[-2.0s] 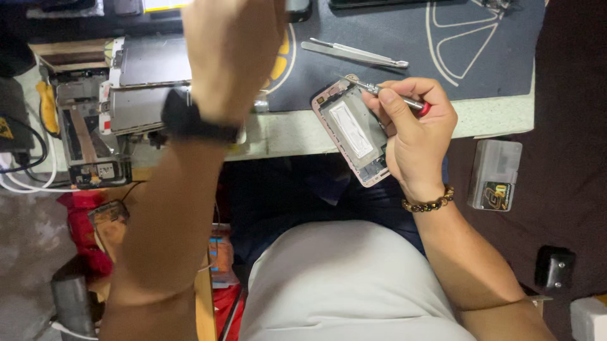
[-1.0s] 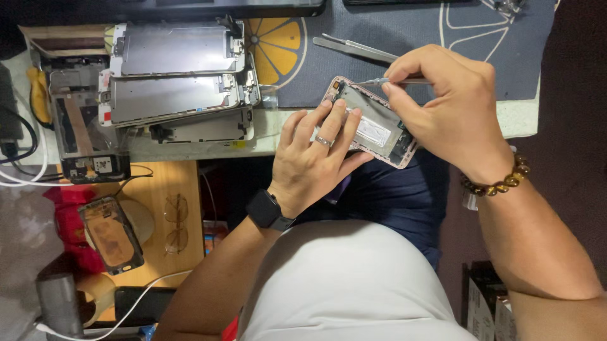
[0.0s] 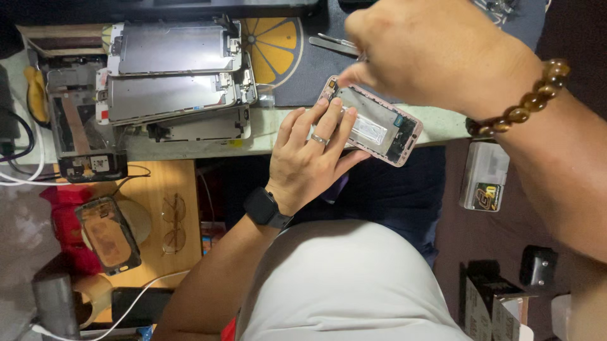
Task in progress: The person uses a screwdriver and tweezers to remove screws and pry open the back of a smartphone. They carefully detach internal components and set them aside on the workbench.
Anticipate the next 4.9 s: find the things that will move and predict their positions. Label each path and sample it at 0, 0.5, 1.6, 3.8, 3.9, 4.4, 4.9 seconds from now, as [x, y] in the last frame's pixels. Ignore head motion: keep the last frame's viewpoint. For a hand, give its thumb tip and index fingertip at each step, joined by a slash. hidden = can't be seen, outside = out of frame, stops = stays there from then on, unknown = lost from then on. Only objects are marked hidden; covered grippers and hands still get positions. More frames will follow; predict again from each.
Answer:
pink smartphone frame: [370, 121] [370, 121] [370, 122] [374, 105] stops
precision screwdriver with red cap: hidden hidden hidden [408, 96] [434, 85] [444, 96] [467, 92]
right hand: [347, 79]/[381, 51] [356, 70]/[376, 54] [344, 70]/[344, 65] [406, 93]/[417, 86] [430, 82]/[446, 76] [449, 94]/[461, 93] [479, 92]/[487, 91]

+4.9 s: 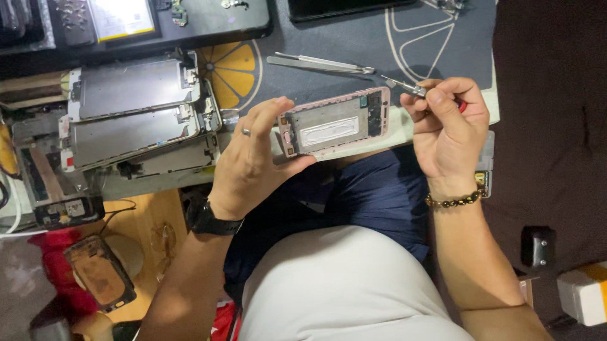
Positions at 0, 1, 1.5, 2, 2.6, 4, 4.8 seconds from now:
pink smartphone frame: [333, 123] [323, 124] [316, 138] [315, 139] [314, 138] [316, 137] [314, 132]
precision screwdriver with red cap: [425, 93] [389, 82] [368, 92] [362, 93] hidden [335, 86] [353, 84]
left hand: [312, 158]/[281, 100] [334, 159]/[329, 116] [324, 168]/[324, 133] [324, 168]/[324, 134] [322, 169]/[324, 135] [324, 166]/[325, 133] [328, 158]/[321, 130]
right hand: [437, 92]/[444, 90] [391, 83]/[392, 80] [360, 94]/[360, 88] [352, 98]/[357, 90] [341, 101]/[343, 82] [330, 92]/[326, 80] [343, 99]/[346, 78]

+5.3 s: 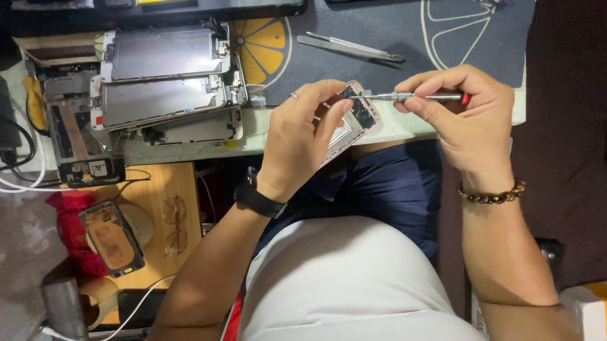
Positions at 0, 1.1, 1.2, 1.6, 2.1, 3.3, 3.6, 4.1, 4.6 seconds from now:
precision screwdriver with red cap: [415, 97] [402, 98] [408, 95] [408, 95] [408, 114] [380, 103] [377, 104] [374, 104] [381, 106]
right hand: [410, 98]/[420, 91] [404, 100]/[413, 92] [411, 95]/[420, 88] [405, 97]/[411, 95] [394, 114]/[398, 110] [371, 121]/[387, 96] [372, 121]/[391, 93] [375, 118]/[370, 95] [381, 120]/[379, 102]

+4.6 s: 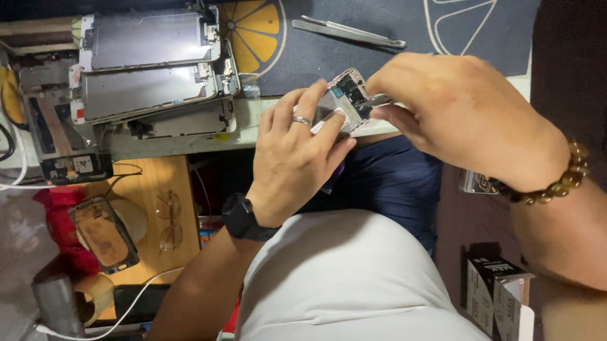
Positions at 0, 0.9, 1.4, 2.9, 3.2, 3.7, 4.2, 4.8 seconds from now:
precision screwdriver with red cap: [379, 100] [424, 103] [418, 100] [380, 94] [389, 90] [390, 89] [415, 93] [408, 107]
left hand: [345, 141]/[340, 115] [345, 117]/[341, 114] [344, 120]/[341, 115] stops
right hand: [380, 115]/[378, 95] [415, 102]/[421, 96] [411, 102]/[414, 97] [381, 107]/[374, 91] [381, 103]/[389, 80] [379, 104]/[386, 77] [420, 94]/[412, 83] [407, 112]/[407, 102]

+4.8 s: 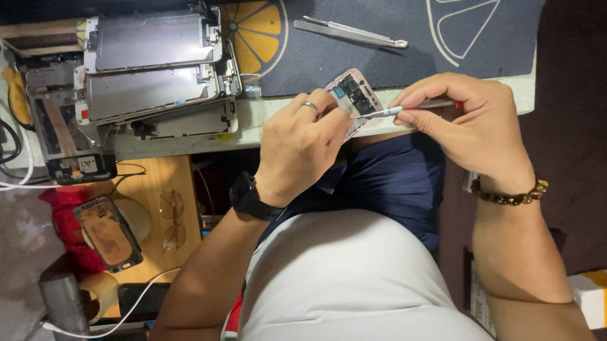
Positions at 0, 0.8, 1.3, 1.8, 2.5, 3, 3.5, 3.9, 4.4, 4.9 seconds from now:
pink smartphone frame: [341, 110] [326, 122] [328, 121] [328, 119] [340, 120] [323, 84] [333, 103] [333, 103] [340, 113] [338, 114]
precision screwdriver with red cap: [410, 108] [378, 85] [379, 84] [393, 70] [376, 14] [366, 26] [374, 27] [366, 36] [372, 36] [362, 47]
thin metal pry tool: [355, 30] [355, 30] [355, 30] [355, 30] [355, 30] [355, 30] [355, 30] [355, 30] [355, 30] [350, 51]
right hand: [408, 113]/[409, 103] [384, 84]/[389, 77] [383, 83]/[389, 75] [404, 72]/[407, 69] [376, 20]/[380, 11] [372, 43]/[376, 38] [380, 37]/[388, 28] [374, 44]/[381, 38] [375, 42]/[381, 35] [372, 52]/[376, 45]

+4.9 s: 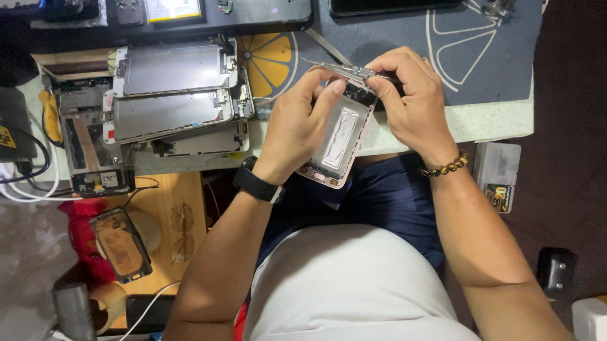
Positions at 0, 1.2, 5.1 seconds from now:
precision screwdriver with red cap: [360, 73] [405, 26] [422, 25]
thin metal pry tool: [349, 77] [337, 77] [328, 60]
left hand: [340, 86]/[340, 76] [329, 73]/[335, 87] [355, 107]/[343, 95]
right hand: [370, 77]/[374, 71] [417, 41]/[423, 34] outside

